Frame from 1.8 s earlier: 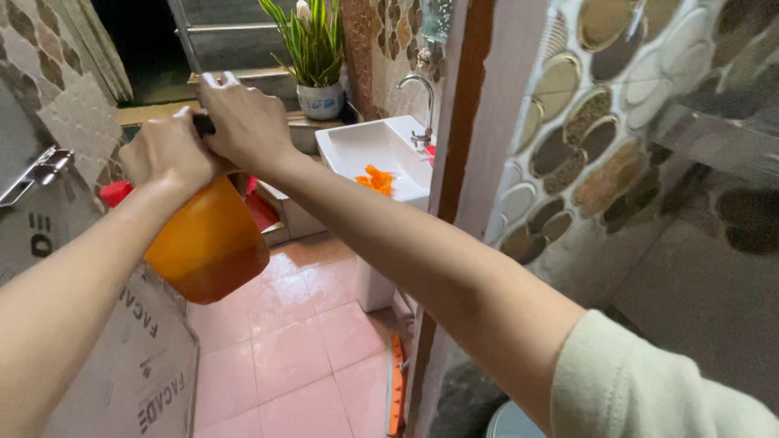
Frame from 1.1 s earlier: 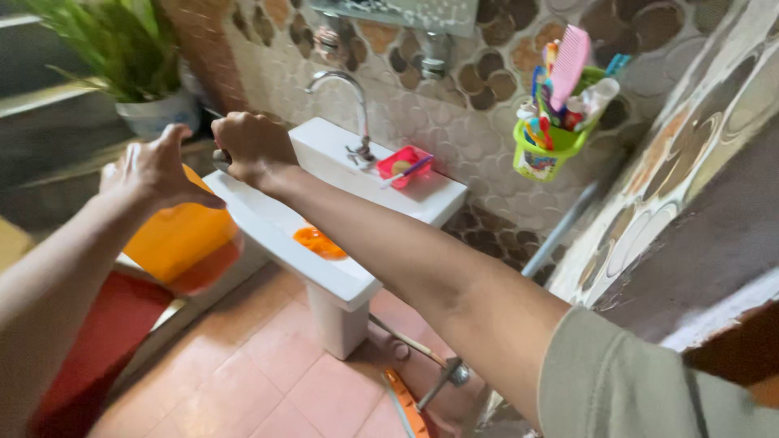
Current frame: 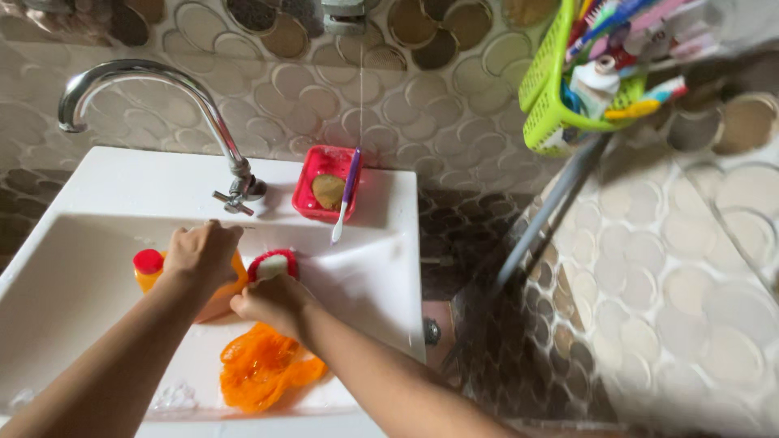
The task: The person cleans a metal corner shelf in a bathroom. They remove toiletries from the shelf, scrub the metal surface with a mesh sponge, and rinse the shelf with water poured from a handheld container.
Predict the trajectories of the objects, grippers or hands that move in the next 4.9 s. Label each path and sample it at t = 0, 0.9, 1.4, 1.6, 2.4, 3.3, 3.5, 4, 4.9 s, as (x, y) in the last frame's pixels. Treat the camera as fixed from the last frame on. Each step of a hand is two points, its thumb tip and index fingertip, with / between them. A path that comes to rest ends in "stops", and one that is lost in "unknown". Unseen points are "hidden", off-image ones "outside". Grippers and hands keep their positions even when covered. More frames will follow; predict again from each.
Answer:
left hand: (230, 279)/(235, 243) outside outside outside outside outside outside outside outside
right hand: (258, 303)/(256, 309) outside outside outside outside outside outside outside outside

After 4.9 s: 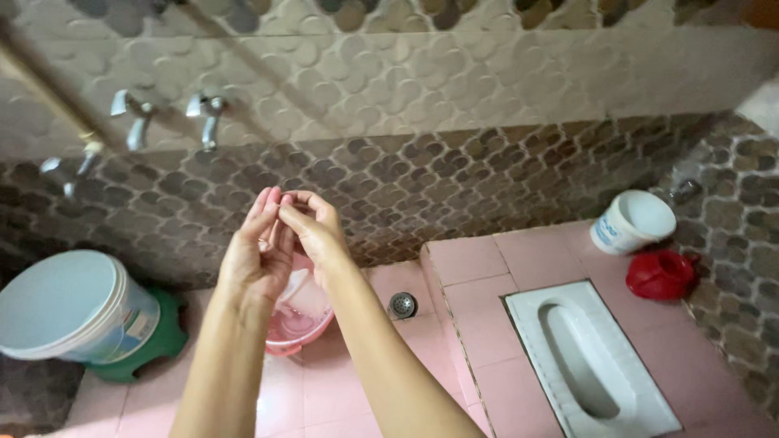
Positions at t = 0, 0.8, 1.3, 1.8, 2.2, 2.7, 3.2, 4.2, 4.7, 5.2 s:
left hand: (270, 211)/(265, 190) outside/(2, 226) outside unknown
right hand: (280, 210)/(282, 203) outside outside unknown

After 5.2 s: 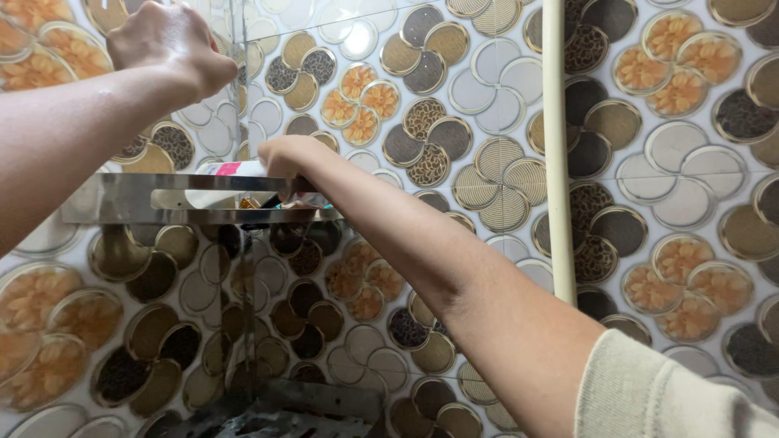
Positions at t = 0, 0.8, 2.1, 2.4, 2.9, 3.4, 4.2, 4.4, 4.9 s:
white tube with pink cap: (231, 178) (233, 157) (316, 103) (329, 100) (307, 91) (295, 98) (340, 70) (333, 62) outside
black razor: hidden (282, 171) (306, 133) (308, 126) (287, 122) (284, 128) (297, 82) (283, 72) outside
turquoise razor: (286, 206) (286, 206) (286, 206) (286, 206) (286, 206) (286, 206) (224, 48) (162, 49) outside
crumpled brown wrappers: (248, 203) (248, 203) hidden hidden (230, 203) (212, 206) (215, 95) (175, 99) (18, 290)
left hand: (214, 62)/(203, 71) (202, 92)/(191, 109) (293, 189)/(294, 193) (248, 172)/(252, 166) (257, 194)/(257, 194) (266, 199)/(266, 202) (214, 61)/(202, 53) (129, 31)/(94, 41) outside
right hand: (284, 191)/(280, 176) (273, 184)/(274, 189) (304, 146)/(312, 145) (307, 138)/(310, 132) (288, 135)/(289, 130) (288, 140)/(289, 135) (280, 82)/(288, 90) (267, 59)/(271, 71) outside

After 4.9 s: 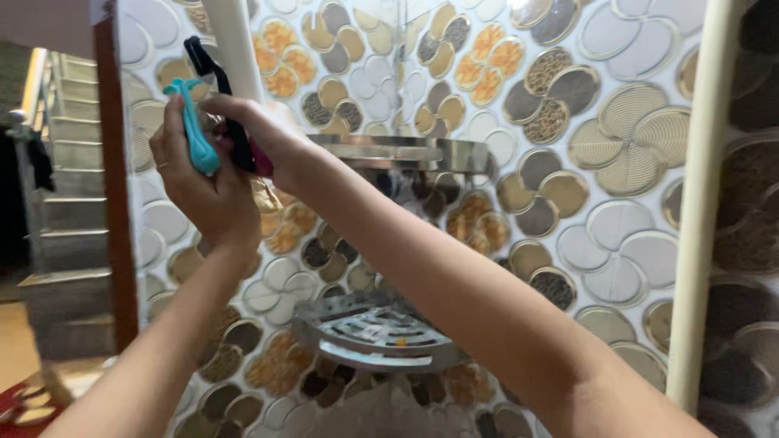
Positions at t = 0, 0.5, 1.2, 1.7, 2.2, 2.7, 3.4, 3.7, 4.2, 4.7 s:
white tube with pink cap: (240, 67) outside outside outside outside outside (73, 311) (80, 310) (102, 287) (114, 298)
black razor: (226, 103) outside outside outside outside (44, 402) (97, 361) (141, 342) (135, 373) (130, 403)
turquoise razor: (195, 125) outside outside outside outside outside (63, 321) (70, 321) (100, 294) (104, 309)
crumpled brown wrappers: (262, 192) outside hidden hidden outside (14, 365) (94, 311) (120, 297) (116, 301) (132, 307)
left hand: (214, 138)/(182, 100) outside outside outside outside outside/(12, 381) (87, 341)/(84, 342) (100, 339)/(91, 342) (122, 320)/(119, 317) (119, 333)/(112, 330)
right hand: (208, 102)/(215, 114) outside outside outside outside (9, 385)/(12, 397) (100, 343)/(106, 333) (139, 328)/(142, 321) (134, 330)/(141, 326) (140, 337)/(146, 334)

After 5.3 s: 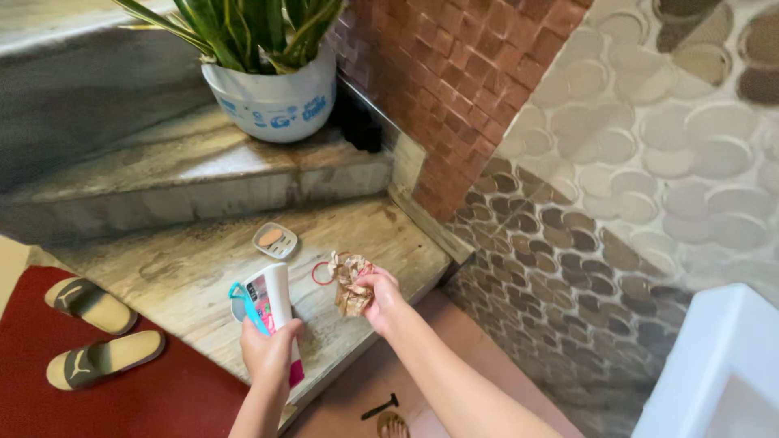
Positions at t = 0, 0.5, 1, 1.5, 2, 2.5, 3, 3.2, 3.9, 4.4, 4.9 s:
white tube with pink cap: (276, 314) (354, 367) (385, 410) (394, 417) (372, 313) (332, 284) (328, 306) (328, 306) (328, 306) hidden hidden
black razor: (380, 408) (380, 408) (380, 408) (396, 402) (359, 317) (309, 284) (309, 284) (309, 284) hidden hidden hidden
turquoise razor: (251, 309) (345, 360) (387, 400) (399, 407) (369, 332) (311, 309) (311, 309) (311, 309) hidden hidden hidden
crumpled brown wrappers: (351, 282) (386, 378) outside outside (393, 336) (354, 304) (354, 339) (354, 339) (354, 339) hidden hidden
left hand: (297, 321)/(271, 310) (365, 384)/(341, 372) (377, 430)/(371, 408) (383, 419)/(391, 404) (374, 332)/(360, 311) (335, 307)/(307, 291) (345, 326)/(325, 303) (428, 316)/(419, 289) outside outside unknown
right hand: (359, 281)/(356, 265) (395, 382)/(399, 372) outside/(412, 437) outside (397, 341)/(403, 334) (343, 311)/(374, 300) (384, 324)/(387, 304) (457, 320)/(464, 296) outside outside outside

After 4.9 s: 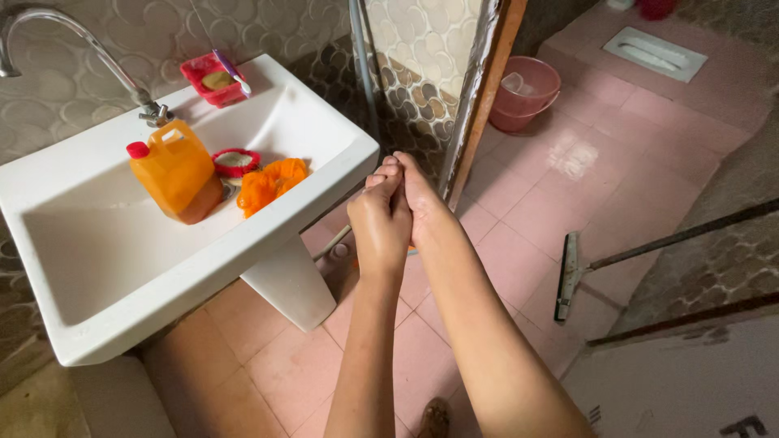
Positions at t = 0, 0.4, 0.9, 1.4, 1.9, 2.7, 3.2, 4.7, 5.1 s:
left hand: (397, 185)/(398, 172) (431, 157)/(436, 139) (553, 67)/(549, 69) (667, 38)/(675, 46) (743, 10)/(754, 6) outside outside (617, 72)/(612, 106) (479, 187)/(444, 224)
right hand: (393, 150)/(395, 168) (424, 125)/(424, 137) (550, 49)/(541, 51) (674, 17)/(665, 31) (753, 5)/(759, 2) outside outside (581, 124)/(603, 143) (433, 263)/(453, 268)

